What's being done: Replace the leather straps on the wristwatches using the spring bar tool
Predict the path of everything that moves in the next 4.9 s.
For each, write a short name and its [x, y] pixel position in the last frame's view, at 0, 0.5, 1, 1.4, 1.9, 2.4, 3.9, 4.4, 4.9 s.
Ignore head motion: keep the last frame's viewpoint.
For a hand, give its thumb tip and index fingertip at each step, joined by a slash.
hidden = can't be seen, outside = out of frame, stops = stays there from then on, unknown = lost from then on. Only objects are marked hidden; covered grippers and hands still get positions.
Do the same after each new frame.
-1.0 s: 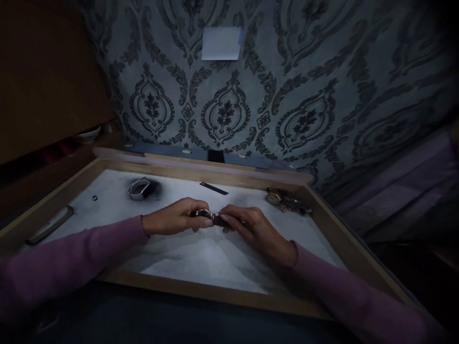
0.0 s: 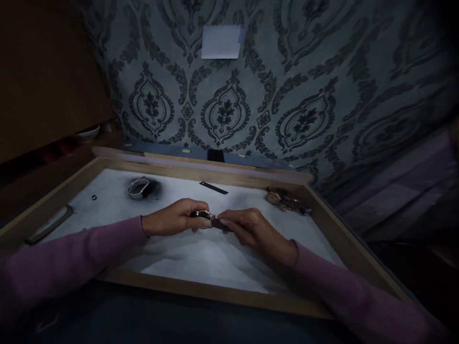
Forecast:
right hand: [218, 219]/[220, 234] [220, 217]/[222, 232] [218, 221]/[221, 235] [220, 224]/[218, 236] [221, 220]/[219, 233] [220, 219]/[221, 235] [220, 219]/[220, 233] [221, 221]/[218, 234] [220, 226]/[225, 244]

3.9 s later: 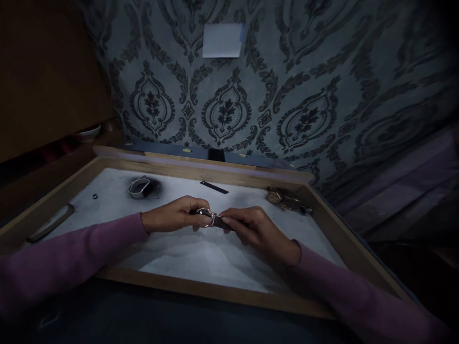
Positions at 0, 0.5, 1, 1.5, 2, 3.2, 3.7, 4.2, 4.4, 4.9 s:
thin metal spring bar tool: [219, 217] [219, 218] [214, 225] [218, 220] [220, 215] [220, 206] [219, 209] [219, 215] [222, 213] [219, 215]
left hand: [215, 222]/[207, 226] [214, 224]/[204, 229] [214, 231]/[199, 233] [214, 227]/[203, 230] [213, 223]/[202, 227] [216, 233]/[205, 233] [215, 230]/[203, 232] [215, 225]/[206, 229] stops
right hand: [221, 218]/[220, 232] [221, 220]/[219, 233] [220, 225]/[225, 243] [222, 222]/[220, 235] [221, 214]/[226, 228] [224, 210]/[222, 217] [222, 213]/[217, 220] [220, 215]/[219, 224] [223, 214]/[215, 218] [221, 215]/[221, 227]

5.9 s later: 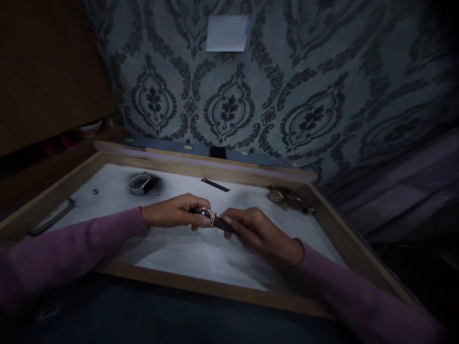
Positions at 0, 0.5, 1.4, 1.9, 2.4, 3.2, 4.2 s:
wristwatch with brown leather strap: [208, 215] [208, 217] [205, 219] [206, 223] [206, 224] [206, 224] [208, 222]
thin metal spring bar tool: [220, 217] [220, 219] [216, 222] stops
left hand: [214, 223]/[204, 226] [213, 226]/[204, 228] [212, 229]/[201, 230] [211, 232]/[199, 233] [211, 233]/[201, 234] [212, 236]/[202, 236] [212, 233]/[205, 233]
right hand: [222, 218]/[225, 236] [221, 220]/[226, 239] [221, 222]/[227, 239] [221, 225]/[226, 241] [217, 225]/[226, 242] [225, 226]/[228, 243] [222, 225]/[222, 239]

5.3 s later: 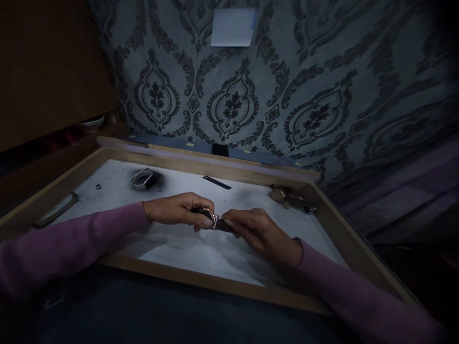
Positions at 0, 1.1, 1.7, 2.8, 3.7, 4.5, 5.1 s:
wristwatch with brown leather strap: [210, 216] [210, 220] [208, 221] [205, 214] [201, 209] stops
thin metal spring bar tool: [221, 219] [220, 223] [217, 223] [218, 213] [217, 197] [218, 204] [215, 206]
left hand: [215, 227]/[207, 228] [216, 232]/[205, 231] [213, 232]/[204, 233] [209, 229]/[203, 223] [206, 224]/[200, 217] stops
right hand: [226, 220]/[224, 234] [224, 224]/[231, 241] [218, 224]/[228, 241] [221, 215]/[222, 228] [218, 199]/[216, 200] [218, 205]/[222, 211] [220, 204]/[221, 213]

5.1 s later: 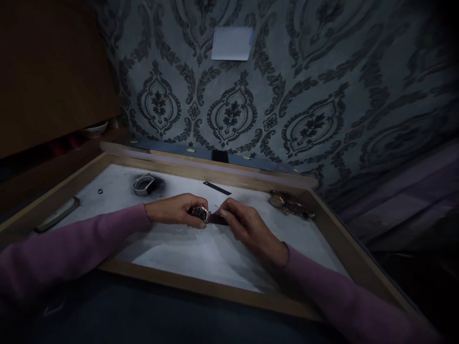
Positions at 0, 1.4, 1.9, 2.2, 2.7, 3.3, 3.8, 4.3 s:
thin metal spring bar tool: [216, 212] [213, 221] [214, 221] [214, 222] [215, 221] [218, 218] stops
right hand: [220, 210]/[221, 219] [215, 223]/[217, 237] [215, 223]/[217, 237] [217, 223]/[213, 235] [218, 220]/[215, 230] [219, 219]/[219, 232] stops

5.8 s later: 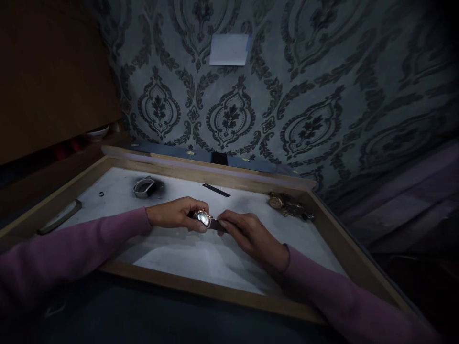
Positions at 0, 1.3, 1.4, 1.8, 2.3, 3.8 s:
left hand: [208, 233]/[203, 226] [209, 237]/[202, 230] [209, 238]/[202, 231] [214, 233]/[205, 237] [214, 228]/[201, 235] [211, 236]/[201, 231]
right hand: [219, 222]/[218, 233] [216, 222]/[217, 237] [215, 223]/[218, 238] [214, 225]/[216, 233] [214, 226]/[215, 230] [218, 224]/[223, 242]

